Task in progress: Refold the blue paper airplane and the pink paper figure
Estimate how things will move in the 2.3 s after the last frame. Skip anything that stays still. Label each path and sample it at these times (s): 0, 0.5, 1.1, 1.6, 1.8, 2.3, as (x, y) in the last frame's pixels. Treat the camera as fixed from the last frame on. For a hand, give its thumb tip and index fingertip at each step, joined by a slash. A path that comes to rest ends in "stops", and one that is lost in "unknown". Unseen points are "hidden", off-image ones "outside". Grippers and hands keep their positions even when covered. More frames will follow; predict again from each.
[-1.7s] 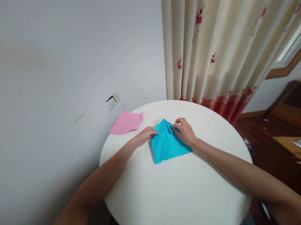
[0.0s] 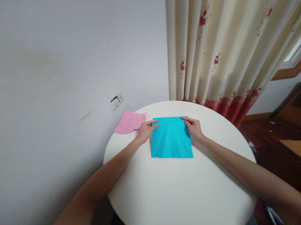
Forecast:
blue paper sheet: (172, 137) (170, 138) (163, 131) (130, 122) (132, 122) (134, 121)
left hand: (159, 125)/(158, 121) (160, 128)/(156, 119) (153, 121)/(150, 113) (128, 113)/(126, 108) (139, 118)/(140, 116) (145, 117)/(142, 114)
right hand: (184, 121)/(181, 119) (180, 124)/(180, 119) (180, 123)/(181, 114) (176, 129)/(174, 126) (175, 130)/(174, 128) (179, 130)/(175, 128)

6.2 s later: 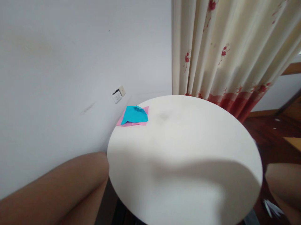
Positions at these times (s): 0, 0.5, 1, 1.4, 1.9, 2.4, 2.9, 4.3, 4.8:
blue paper sheet: (135, 115) (135, 115) (135, 115) (135, 115) (135, 115) (130, 114) (154, 120) (175, 133) (175, 135)

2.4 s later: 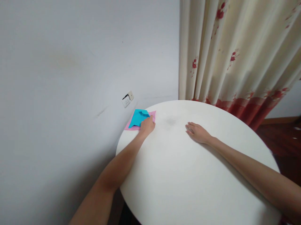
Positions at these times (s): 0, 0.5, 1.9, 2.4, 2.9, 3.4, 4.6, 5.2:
blue paper sheet: (139, 118) (163, 126) (184, 139) (184, 141) (187, 140) (182, 141) (194, 139) (184, 137)
left hand: (153, 122)/(153, 117) (177, 132)/(180, 128) (183, 135)/(181, 127) unknown
right hand: (187, 131)/(186, 126) (189, 123)/(186, 123) (192, 129)/(194, 132) (194, 133)/(197, 136) (194, 129)/(200, 132) (186, 128)/(178, 127) (199, 125)/(201, 128) (188, 136)/(189, 137)

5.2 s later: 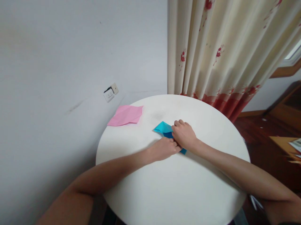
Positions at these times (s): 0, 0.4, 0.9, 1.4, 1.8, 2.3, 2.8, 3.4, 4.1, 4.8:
blue paper sheet: (169, 133) (169, 140) (169, 141) (162, 143) stops
left hand: (175, 149)/(177, 151) (166, 131)/(170, 127) (166, 133)/(168, 125) (167, 133)/(169, 126) (166, 133)/(167, 125) (166, 132)/(166, 124) (168, 133)/(169, 124) (167, 133)/(167, 124) (165, 130)/(165, 123) (165, 131)/(165, 123)
right hand: (174, 131)/(175, 132) (170, 140)/(169, 142) (172, 144)/(173, 144) (166, 150)/(163, 152) (169, 131)/(167, 131) (167, 134)/(165, 125) (170, 131)/(168, 123) (168, 132)/(166, 123) (168, 139)/(164, 127) (167, 136)/(166, 124)

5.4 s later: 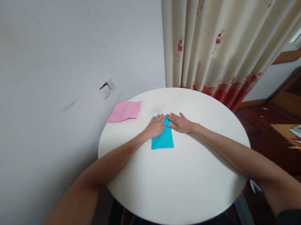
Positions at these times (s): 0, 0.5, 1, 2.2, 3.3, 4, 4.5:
right hand: (168, 126)/(165, 116) (168, 139)/(164, 123) (168, 124)/(165, 116) (173, 131)/(167, 124) (168, 126)/(167, 115) (172, 145)/(167, 121) (166, 129)/(165, 117)

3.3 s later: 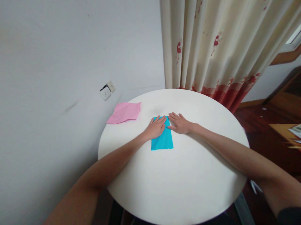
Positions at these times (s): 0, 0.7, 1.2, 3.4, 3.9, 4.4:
right hand: (167, 127)/(167, 116) (172, 146)/(166, 122) (166, 130)/(164, 118) (179, 139)/(175, 142) (186, 150)/(175, 150) (167, 142)/(163, 119)

